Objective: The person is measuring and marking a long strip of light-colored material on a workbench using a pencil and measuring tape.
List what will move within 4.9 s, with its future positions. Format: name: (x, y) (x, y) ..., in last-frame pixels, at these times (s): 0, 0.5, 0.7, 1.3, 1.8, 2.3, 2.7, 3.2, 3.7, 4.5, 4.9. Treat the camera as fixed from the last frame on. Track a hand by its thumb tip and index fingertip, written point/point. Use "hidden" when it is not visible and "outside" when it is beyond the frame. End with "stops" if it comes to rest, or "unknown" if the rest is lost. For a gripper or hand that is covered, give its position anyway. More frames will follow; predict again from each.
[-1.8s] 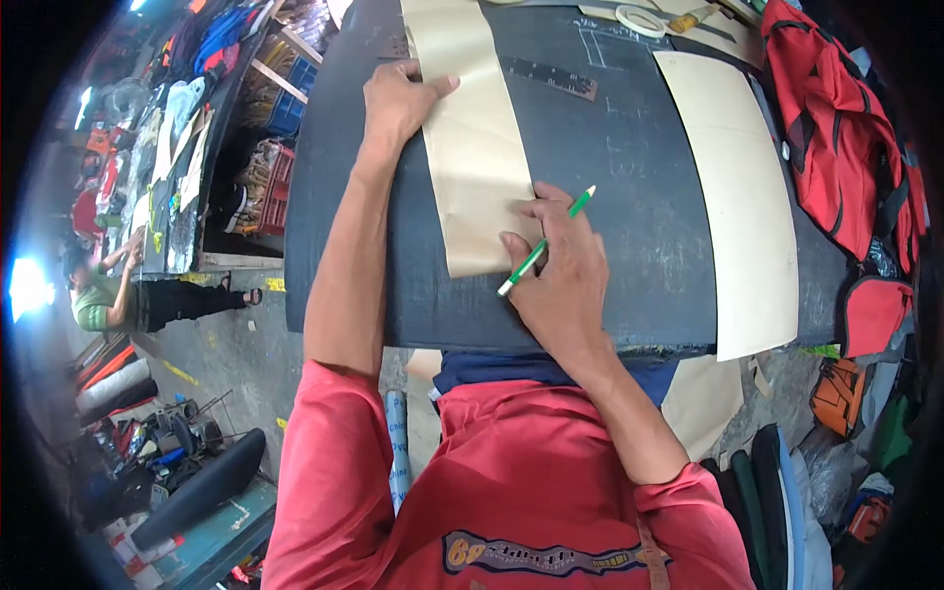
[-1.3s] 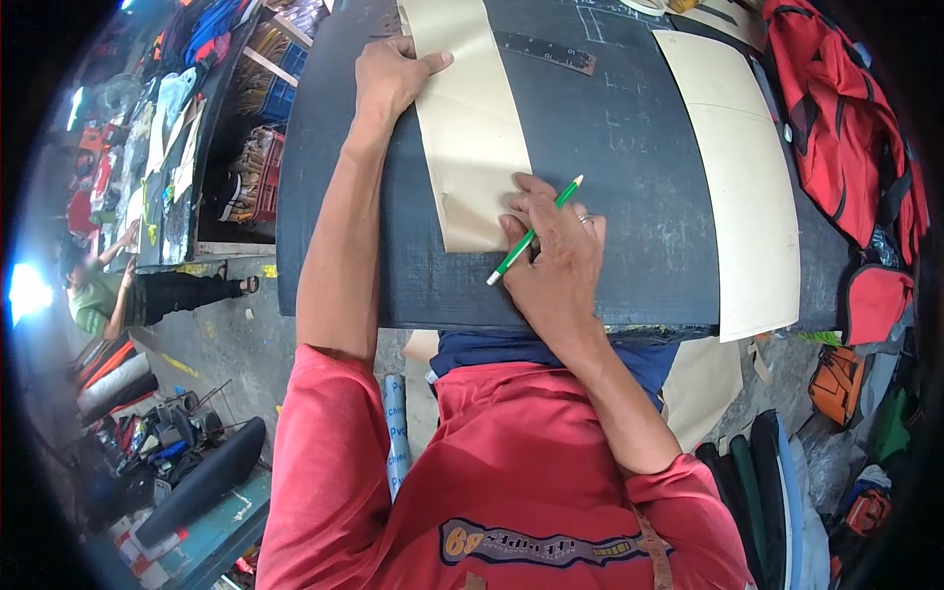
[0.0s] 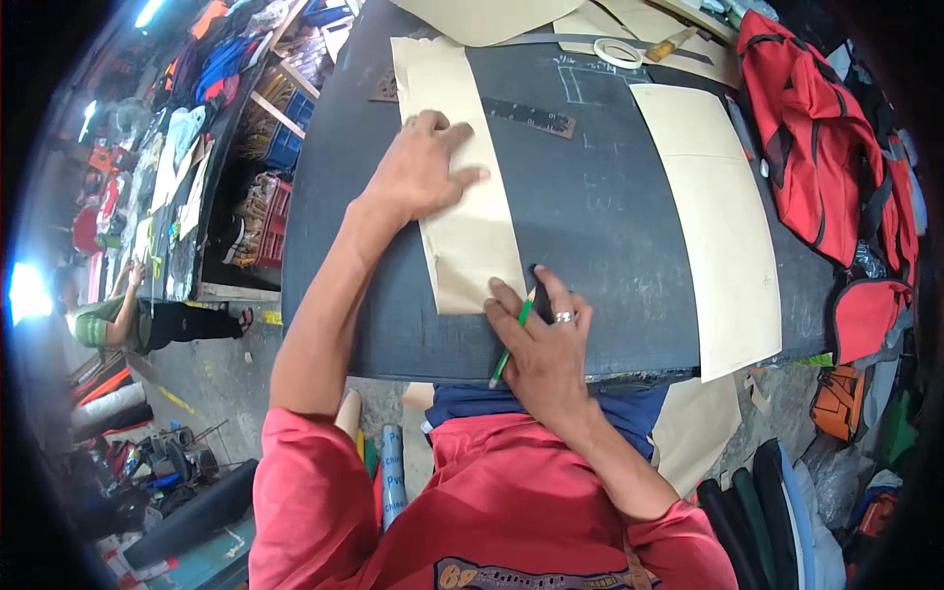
long folded beige paper strip: (469, 192) (477, 186) (473, 186) (476, 185) (469, 206) (465, 196) (463, 192) (453, 169) (449, 173) (449, 163) (459, 175)
green pencil: (513, 336) (449, 329) (460, 354) (471, 365) (471, 368) (473, 370) (474, 371) (474, 374) (470, 378) (469, 378) (466, 369)
left hand: (483, 174)/(465, 130) (502, 223)/(481, 146) (501, 220)/(479, 145) (502, 214)/(484, 148) (489, 171)/(463, 119) (487, 126)/(457, 86) (489, 122)/(460, 84) (462, 77)/(460, 55) (458, 64)/(456, 42) (478, 135)/(458, 66) (476, 129)/(453, 120)
right hand: (521, 343)/(496, 307) (424, 346)/(430, 286) (434, 368)/(443, 310) (447, 387)/(447, 325) (447, 391)/(447, 329) unknown

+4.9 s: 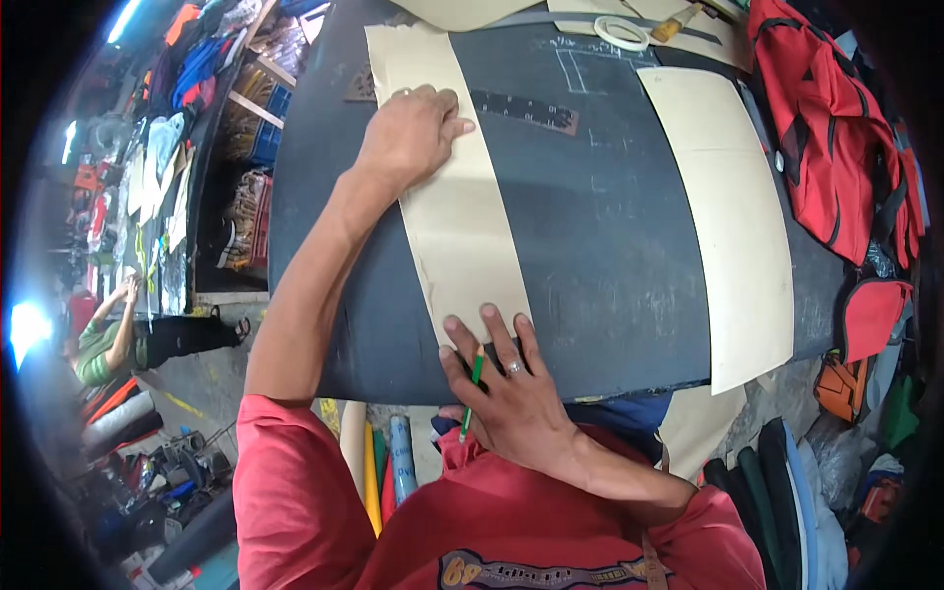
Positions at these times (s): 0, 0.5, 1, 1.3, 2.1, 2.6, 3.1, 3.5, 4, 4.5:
long folded beige paper strip: (454, 184) (468, 189) (488, 234) (492, 252) (476, 215) (471, 219) (478, 216) (466, 209) (468, 216) (469, 221)
green pencil: (472, 391) (474, 391) (470, 392) (492, 408) (574, 312) (588, 316) (561, 303) (565, 294) stops
left hand: (471, 129)/(444, 119) (479, 220)/(453, 133) (483, 264)/(480, 196) (477, 310)/(489, 213) (473, 319)/(492, 215) (478, 321)/(495, 216) (483, 330)/(501, 227) (487, 348)/(517, 278) (481, 339)/(525, 336) (476, 339)/(520, 336)
right hand: (453, 413)/(452, 358) (454, 413)/(451, 359) (454, 413)/(448, 359) (472, 422)/(469, 377) (545, 325)/(550, 293) (563, 325)/(567, 298) (537, 322)/(518, 277) (547, 317)/(527, 278) (559, 317)/(540, 288) (568, 315)/(539, 285)

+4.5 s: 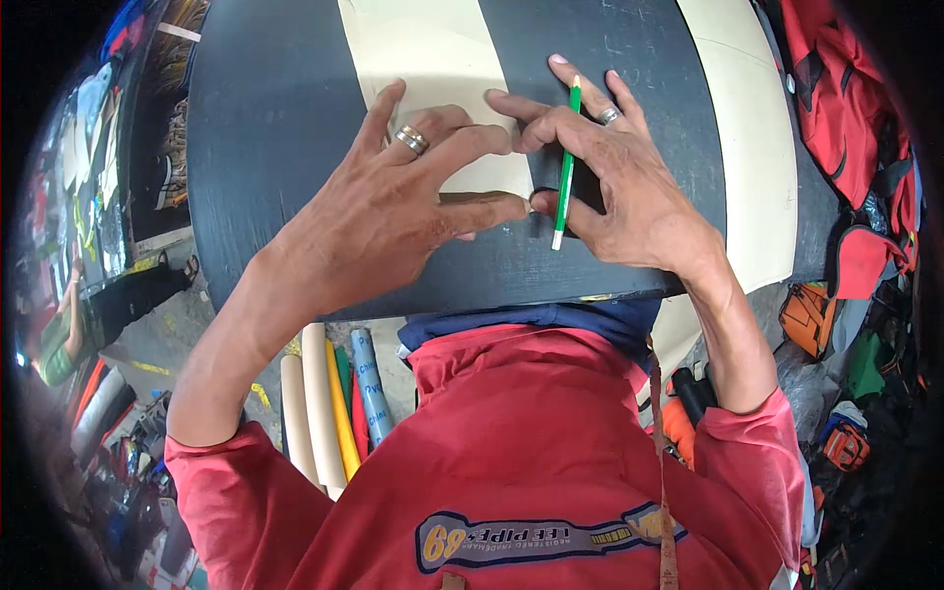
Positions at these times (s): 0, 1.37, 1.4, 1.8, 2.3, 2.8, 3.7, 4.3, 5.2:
long folded beige paper strip: (440, 71) (438, 73) (438, 72) (431, 69) (420, 52) (418, 45) (417, 30) (421, 50) (409, 17)
green pencil: (568, 162) (573, 164) (571, 164) (565, 163) (552, 168) (544, 170) (534, 176) stops
left hand: (448, 221)/(508, 214) (411, 297)/(441, 252) (413, 299)/(441, 251) (457, 340)/(463, 260) (507, 312)/(486, 229) (497, 314)/(479, 227) (464, 51)/outside outside (629, 26)/(643, 14)
right hand: (567, 190)/(534, 149) (569, 189)/(532, 148) (570, 189)/(529, 147) (563, 191)/(519, 142) (565, 197)/(508, 132) (550, 191)/(506, 137) (526, 194)/(505, 149) (525, 206)/(502, 155) (519, 197)/(503, 149)

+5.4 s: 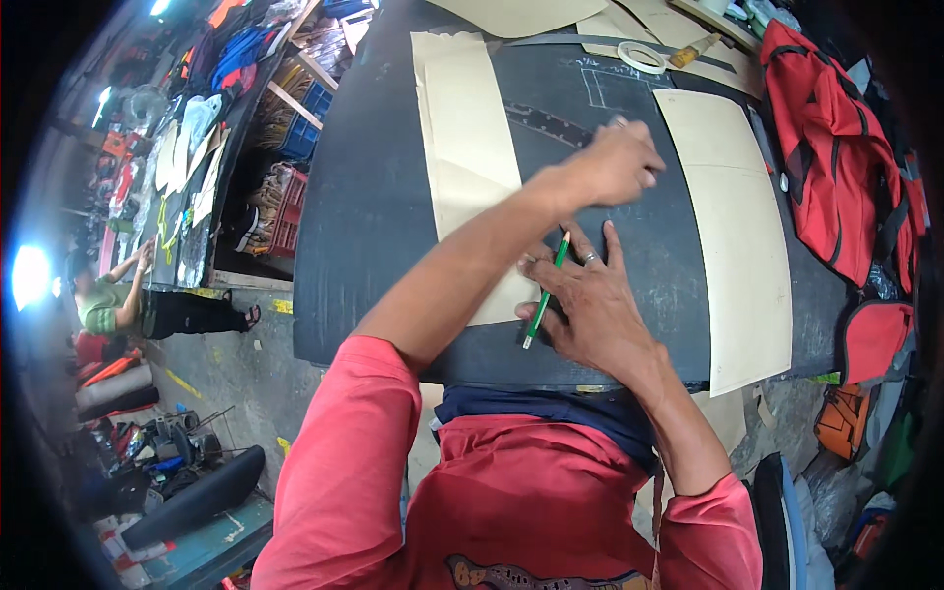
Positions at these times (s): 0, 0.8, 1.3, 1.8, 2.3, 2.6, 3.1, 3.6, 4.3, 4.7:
long folded beige paper strip: (470, 165) (472, 158) (475, 181) (472, 180) (476, 193) (484, 202) (508, 197) (509, 210) (499, 211) (479, 207)
green pencil: (547, 289) (546, 289) (547, 296) (545, 297) (511, 373) (511, 373) (513, 381) (552, 380) (556, 315) (559, 316)
black L-shaped metal square ruler: (558, 128) (598, 154) stops
left hand: (650, 181)/(660, 169) (505, 217)/(505, 173) (512, 137)/(498, 99) (503, 107)/(484, 75) (496, 101)/(483, 70) (505, 95)/(487, 72) (512, 98)/(489, 81) (508, 89)/(486, 79) (508, 85)/(481, 75) (471, 310)/(501, 297)
right hand: (532, 308)/(528, 268) (534, 305)/(527, 271) (541, 311)/(527, 275) (535, 316)/(525, 280) (509, 382)/(491, 344) (497, 381)/(490, 337) (500, 394)/(500, 348) (533, 392)/(535, 349) (533, 319)/(538, 310) (538, 317)/(544, 312)

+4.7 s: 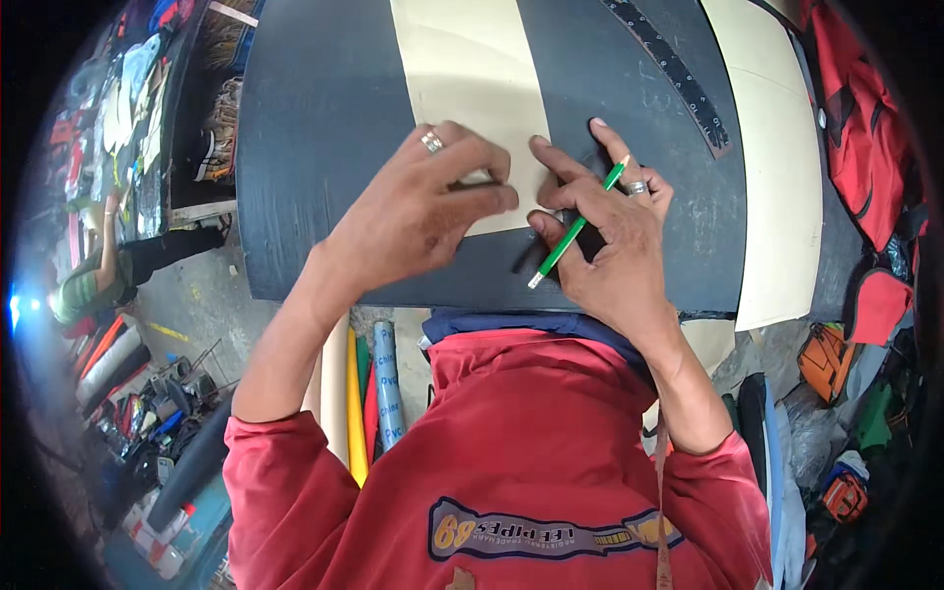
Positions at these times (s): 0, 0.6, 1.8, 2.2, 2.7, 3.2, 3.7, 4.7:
long folded beige paper strip: (475, 81) (477, 83) (440, 61) (411, 104) (457, 146) (482, 138) (478, 126) (546, 115)
green pencil: (580, 221) (581, 221) (500, 270) (547, 256) (697, 143) (746, 149) (763, 155) (741, 123)
left hand: (466, 212)/(506, 195) (453, 245)/(511, 235) (402, 238)/(347, 184) (305, 270)/(275, 207) (294, 161)/(299, 76) (327, 189)/(346, 142) (401, 186)/(392, 123) (375, 193)/(374, 128)
right hand: (552, 221)/(562, 216) (550, 220)/(554, 211) (472, 271)/(483, 250) (483, 252)/(524, 207) (619, 133)/(674, 99) (701, 136)/(715, 95) (775, 177)/(757, 137) (691, 106)/(737, 111)

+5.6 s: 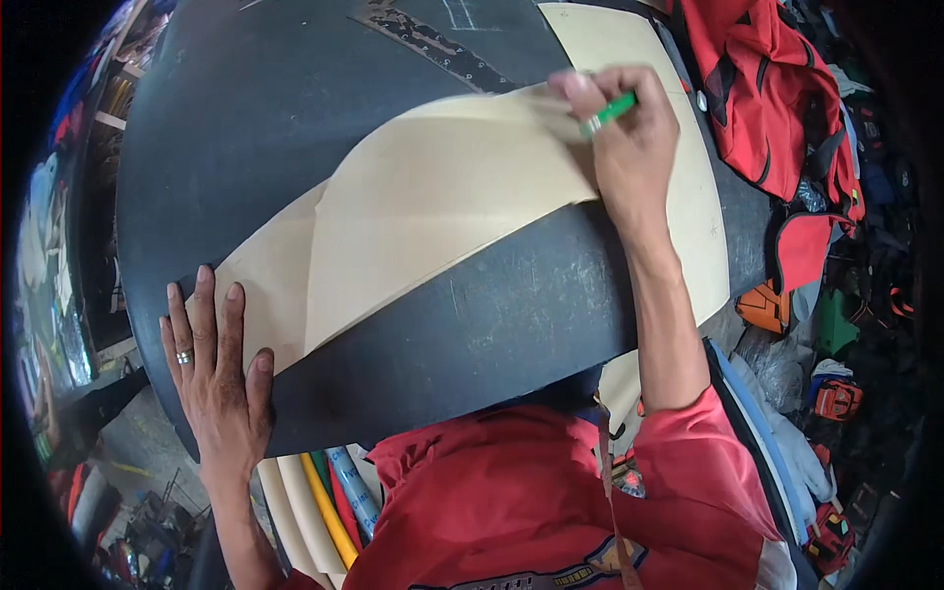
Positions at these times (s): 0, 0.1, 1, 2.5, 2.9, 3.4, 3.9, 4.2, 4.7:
long folded beige paper strip: (420, 199) (411, 208) (409, 213) (400, 216) (399, 220) (395, 221) (394, 219) (394, 220) (448, 130)
green pencil: (611, 112) (549, 53) (628, 230) (631, 156) (644, 140) (617, 128) (604, 137) (608, 140) (618, 76)
right hand: (551, 81)/(577, 83) (496, 41)/(538, 50) (578, 174)/(611, 204) (588, 145)/(617, 158) (586, 148)/(636, 123) (558, 145)/(607, 123) (548, 157)/(593, 141) (564, 153)/(599, 136) (594, 82)/(607, 76)

